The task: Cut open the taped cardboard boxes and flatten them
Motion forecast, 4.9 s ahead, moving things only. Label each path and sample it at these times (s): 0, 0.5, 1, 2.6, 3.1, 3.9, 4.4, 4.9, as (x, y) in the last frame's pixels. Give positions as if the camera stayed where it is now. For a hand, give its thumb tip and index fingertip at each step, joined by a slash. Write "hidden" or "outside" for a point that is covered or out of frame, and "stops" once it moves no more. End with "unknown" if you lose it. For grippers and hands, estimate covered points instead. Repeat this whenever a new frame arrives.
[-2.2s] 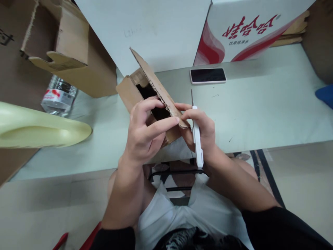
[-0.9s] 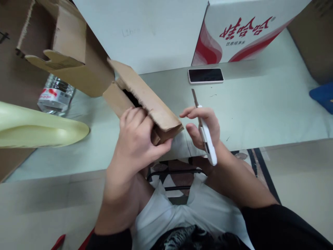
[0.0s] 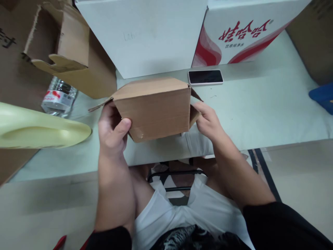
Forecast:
small brown cardboard box: (153, 110) (166, 105) (164, 99) (154, 120) (148, 110) (185, 9) outside outside
left hand: (128, 125)/(122, 102) (147, 124)/(142, 107) (147, 126)/(130, 104) (126, 118)/(117, 107) (87, 104)/(103, 106) (71, 109)/(83, 99) (85, 105)/(96, 100) (103, 98)/(116, 103)
right hand: (191, 112)/(185, 115) (187, 124)/(185, 99) (182, 117)/(194, 97) (210, 98)/(201, 96) (201, 101)/(200, 104) (252, 88)/(232, 94) outside unknown

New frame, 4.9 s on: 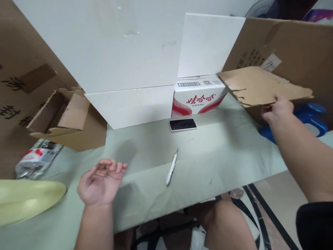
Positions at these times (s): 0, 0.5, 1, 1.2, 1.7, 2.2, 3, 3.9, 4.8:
small brown cardboard box: (271, 86) (267, 80) (250, 71) (239, 89) (232, 97) stops
small brown cardboard box: (69, 121) (69, 121) (69, 121) (69, 121) (69, 121) (78, 134) (119, 180) (135, 176) (157, 177)
left hand: (94, 166)/(106, 165) (97, 166)/(105, 165) (96, 165)/(105, 164) (87, 169)/(98, 166) (30, 200)/(52, 193) outside (77, 185)/(67, 180) (114, 173)/(114, 172) (122, 167)/(143, 172)

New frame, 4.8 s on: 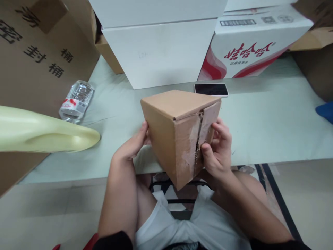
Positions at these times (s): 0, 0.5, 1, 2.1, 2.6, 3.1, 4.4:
small brown cardboard box: (180, 135) (173, 130) (165, 140) (199, 162) (200, 164) (199, 164) (198, 162)
white utility knife: (193, 133) (193, 133) (193, 133) (261, 150) (224, 168) (218, 167) (235, 187)
left hand: (145, 119)/(163, 131) (144, 118)/(145, 109) (150, 128)/(145, 114) (178, 141)/(177, 126) (181, 143)/(179, 128) stops
right hand: (201, 146)/(212, 123) (185, 146)/(183, 124) (198, 135)/(191, 131) (253, 140)/(250, 141) (201, 148)/(201, 141) (200, 150)/(199, 146) (209, 160)/(208, 162)

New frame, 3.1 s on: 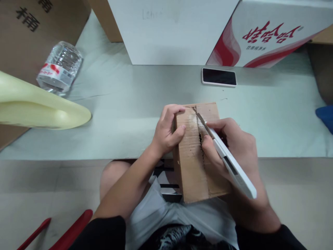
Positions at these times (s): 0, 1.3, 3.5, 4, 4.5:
small brown cardboard box: (201, 153) (200, 151) (178, 107) (169, 126) (170, 116)
white utility knife: (227, 156) (249, 177) (224, 104) stops
left hand: (186, 128)/(185, 112) (185, 126)/(185, 110) (149, 100)/(141, 93) unknown
right hand: (206, 138)/(206, 133) (216, 148)/(216, 150) (213, 122)/(209, 117) (224, 117)/(212, 119) (229, 110)/(228, 109)

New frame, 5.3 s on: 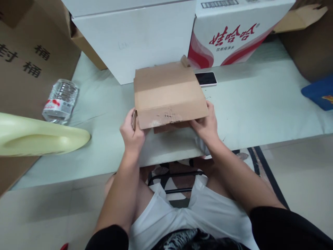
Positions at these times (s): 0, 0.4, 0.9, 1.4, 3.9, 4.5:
small brown cardboard box: (169, 96) (177, 95) (151, 98) (146, 96) (266, 43) (266, 43)
left hand: (139, 117)/(137, 109) (148, 121)/(145, 111) (122, 113)/(133, 107) (124, 117)/(128, 108) (149, 114)/(150, 116) (97, 115)/(108, 118)
right hand: (188, 115)/(200, 101) (194, 114)/(211, 92) (190, 121)/(180, 111) (193, 112)/(195, 98) unknown

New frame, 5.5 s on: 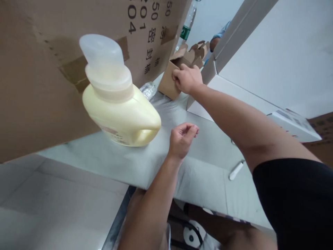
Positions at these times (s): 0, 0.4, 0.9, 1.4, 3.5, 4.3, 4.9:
small brown cardboard box: (176, 75) (207, 106) outside (307, 176) (318, 163) outside (267, 162)
left hand: (198, 126)/(197, 133) (186, 124)/(188, 134) (218, 128)/(210, 132) (220, 132)/(209, 133) (215, 130)/(212, 143) unknown
right hand: (177, 80)/(175, 82) (201, 127)/(195, 130) (241, 210)/(235, 196) (267, 201)/(253, 180) (274, 191)/(276, 164) (257, 187)/(241, 170) (249, 169)/(241, 163)

